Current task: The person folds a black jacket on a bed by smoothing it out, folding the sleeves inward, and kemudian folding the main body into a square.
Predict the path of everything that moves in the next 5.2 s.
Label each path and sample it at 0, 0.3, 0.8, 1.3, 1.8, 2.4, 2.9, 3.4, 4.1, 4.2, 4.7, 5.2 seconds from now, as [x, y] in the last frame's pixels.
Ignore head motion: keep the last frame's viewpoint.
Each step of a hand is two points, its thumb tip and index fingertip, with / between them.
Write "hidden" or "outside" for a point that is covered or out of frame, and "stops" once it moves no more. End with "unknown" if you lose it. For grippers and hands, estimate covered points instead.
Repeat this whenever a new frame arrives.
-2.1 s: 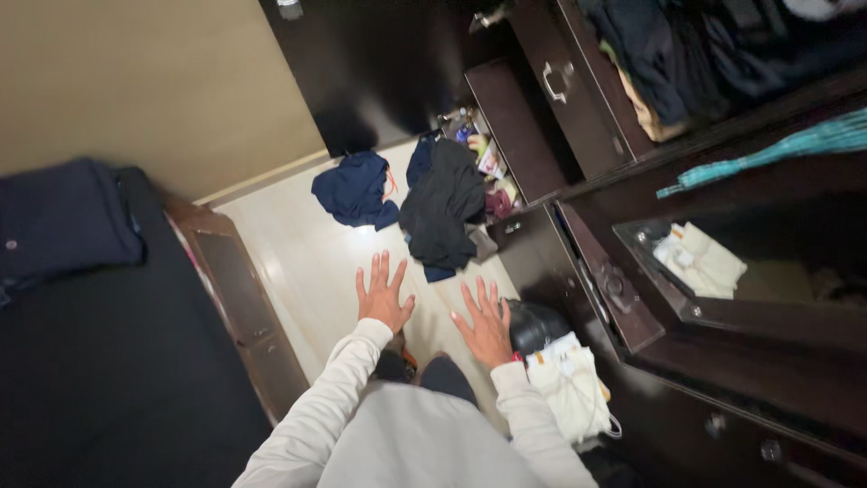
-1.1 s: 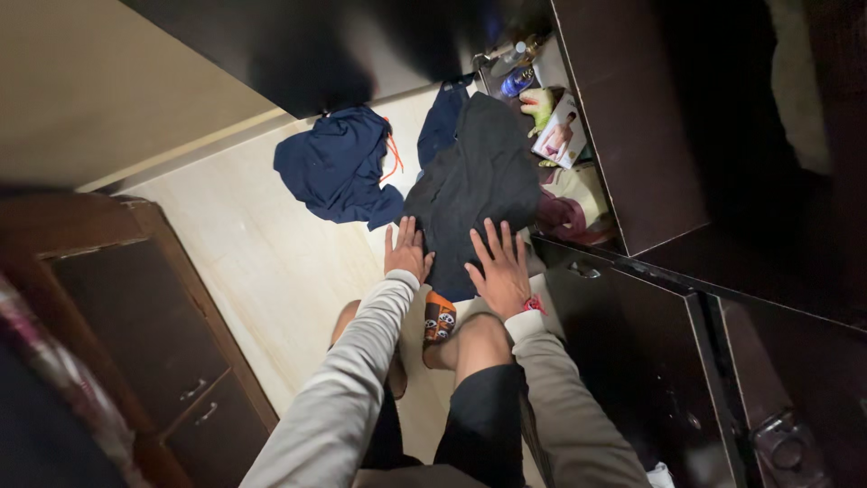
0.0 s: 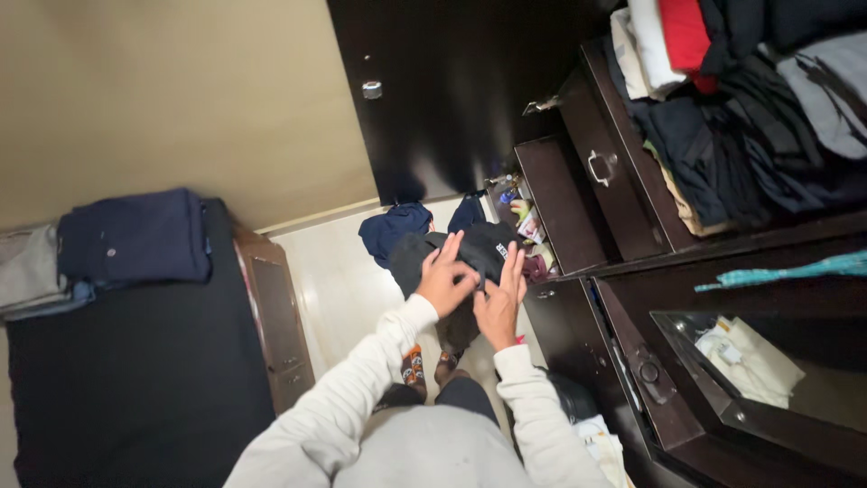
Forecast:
black button-up jacket: [454, 264] [435, 290] [431, 374] [463, 390] [358, 406] [283, 447] outside [195, 457] [220, 414] [233, 411] [204, 419] [198, 392]
left hand: [472, 282]/[474, 278] [423, 247]/[439, 222] [441, 308]/[454, 280] [408, 323]/[399, 317] [292, 387]/[285, 378] [193, 429]/[208, 416] [176, 402]/[184, 439] [145, 456]/[90, 464] [177, 400]/[159, 408] [172, 417]/[154, 429] [159, 429]/[143, 438] [148, 424]/[128, 439]
right hand: [477, 289]/[476, 278] [488, 267]/[481, 263] [486, 313]/[478, 310] [512, 284]/[498, 277] [395, 278]/[385, 265] [350, 298]/[326, 302] [266, 364]/[240, 355] [207, 361]/[224, 352] [167, 359]/[187, 363] [204, 347]/[207, 333] [214, 383]/[176, 370] [121, 352]/[99, 364]

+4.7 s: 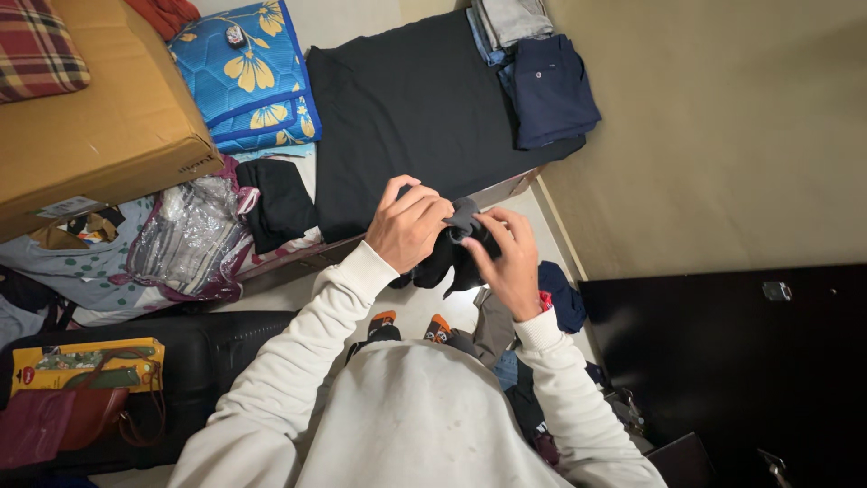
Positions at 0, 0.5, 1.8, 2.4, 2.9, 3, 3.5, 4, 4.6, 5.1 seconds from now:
black button-up jacket: [451, 247] [461, 234] [460, 203] [451, 184] [449, 162] [454, 156] [413, 98] [397, 138] [388, 152] [399, 153]
left hand: [442, 219]/[445, 214] [424, 202]/[420, 195] [432, 144]/[429, 139] [426, 129]/[403, 129] [410, 182]/[410, 162] [413, 168]/[411, 148] [368, 14]/[338, 0] [377, 233]/[351, 222] [389, 241]/[356, 244] [380, 236]/[352, 234]
right hand: [468, 244]/[481, 220] [510, 194]/[511, 188] [532, 143]/[541, 137] [504, 140]/[508, 126] [513, 78]/[506, 63] [509, 78]/[501, 62] outside [453, 197]/[453, 173] [466, 183]/[453, 175] [400, 214]/[411, 218]

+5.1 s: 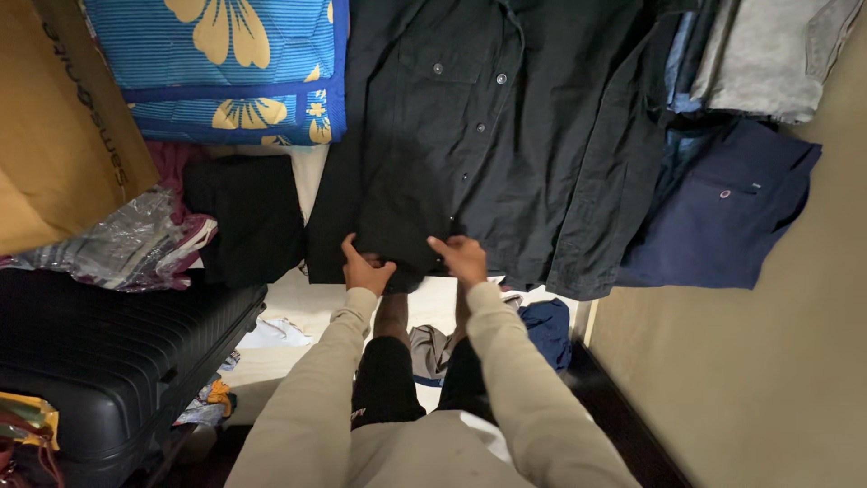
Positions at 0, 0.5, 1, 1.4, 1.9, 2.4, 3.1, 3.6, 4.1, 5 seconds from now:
black button-up jacket: [488, 142] [489, 157] [499, 112] [500, 121] [502, 121] [505, 124] [494, 142] [483, 160] [471, 144] [491, 159]
left hand: [391, 262]/[356, 234] [302, 257]/[281, 239] [411, 82]/[417, 76] [423, 61]/[417, 61] [451, 96]/[444, 83] [429, 22]/outside [468, 100]/[442, 38] [464, 126]/[446, 76] [377, 260]/[364, 237] [372, 251]/[351, 245]
right hand: [435, 243]/[449, 247] [496, 278]/[511, 276] [520, 109]/[525, 104] [515, 63]/[530, 43] [542, 61]/[560, 43] [535, 63]/[541, 56] [463, 191]/[477, 158] [426, 275]/[439, 236] [454, 285]/[459, 252] [477, 287]/[481, 263]

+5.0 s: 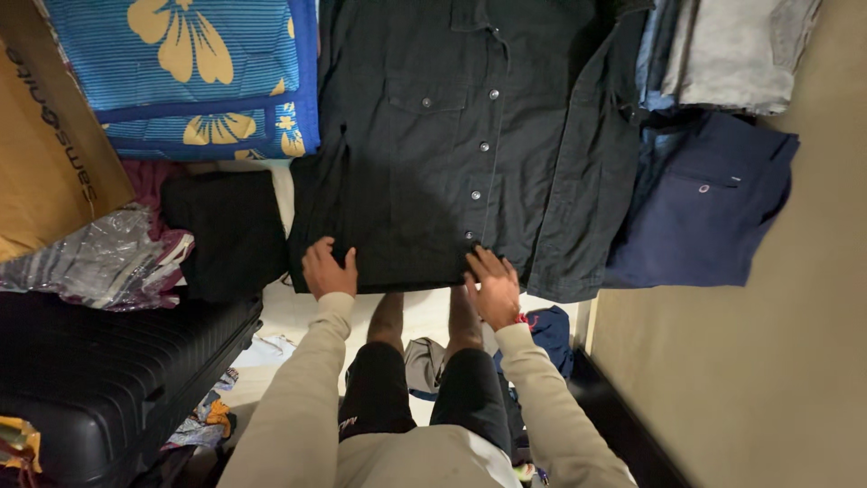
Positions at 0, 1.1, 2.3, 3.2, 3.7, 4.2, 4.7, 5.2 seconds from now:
black button-up jacket: [467, 142] [455, 163] [441, 130] [443, 115] [453, 122] [453, 145] [447, 164] [442, 169]
left hand: [356, 251]/[333, 246] [424, 235]/[418, 236] [434, 242]/[424, 243] outside outside [486, 74]/[475, 68] [469, 60]/[463, 54] [404, 88]/[396, 92]
right hand: [467, 277]/[468, 252] [550, 268]/[556, 262] [631, 157]/[638, 147] [529, 61]/[536, 47] outside [447, 260]/[466, 228] [465, 297]/[471, 268] [500, 328]/[494, 315]

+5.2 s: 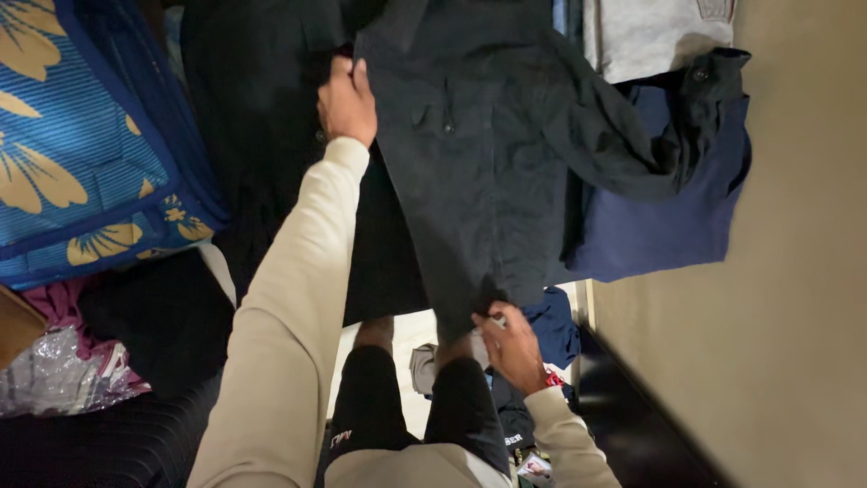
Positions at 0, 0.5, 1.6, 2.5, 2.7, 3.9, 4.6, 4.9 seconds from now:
black button-up jacket: [413, 156] [412, 166] [417, 174] [418, 147] [427, 146] [443, 144] [438, 142] [424, 147]
left hand: [362, 60]/[354, 66] [513, 181]/[526, 173] [480, 275]/[487, 235] [430, 247]/[427, 232] [436, 249]/[451, 228] [471, 139]/[451, 133] [430, 188]/[423, 180] [443, 241]/[432, 229]
right hand: [489, 329]/[482, 316] [540, 298]/[551, 294] [531, 298]/[550, 301] [441, 263]/[452, 243] [438, 253]/[458, 239] [551, 256]/[582, 247] [499, 269]/[502, 244] [453, 243]/[451, 232]

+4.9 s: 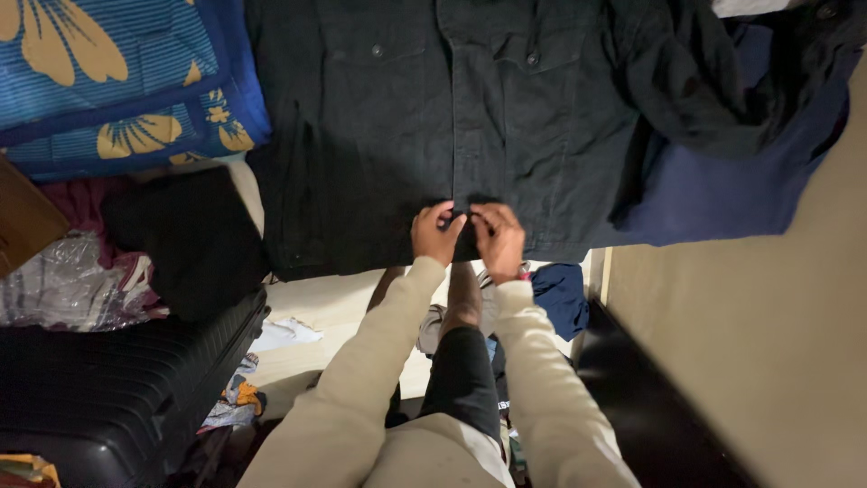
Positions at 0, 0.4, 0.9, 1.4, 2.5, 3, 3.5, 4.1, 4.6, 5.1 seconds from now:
black button-up jacket: [447, 119] [447, 126] [452, 141] [450, 147] [459, 147] [452, 154] [451, 155] [451, 160] stops
right hand: [476, 217]/[474, 205] [478, 214]/[471, 189] [472, 216]/[465, 202] [465, 220]/[465, 204] [472, 214]/[472, 191] [455, 239]/[460, 218] [438, 257]/[455, 223] [454, 227]/[465, 214] [455, 225]/[464, 217] [461, 219]/[464, 212]

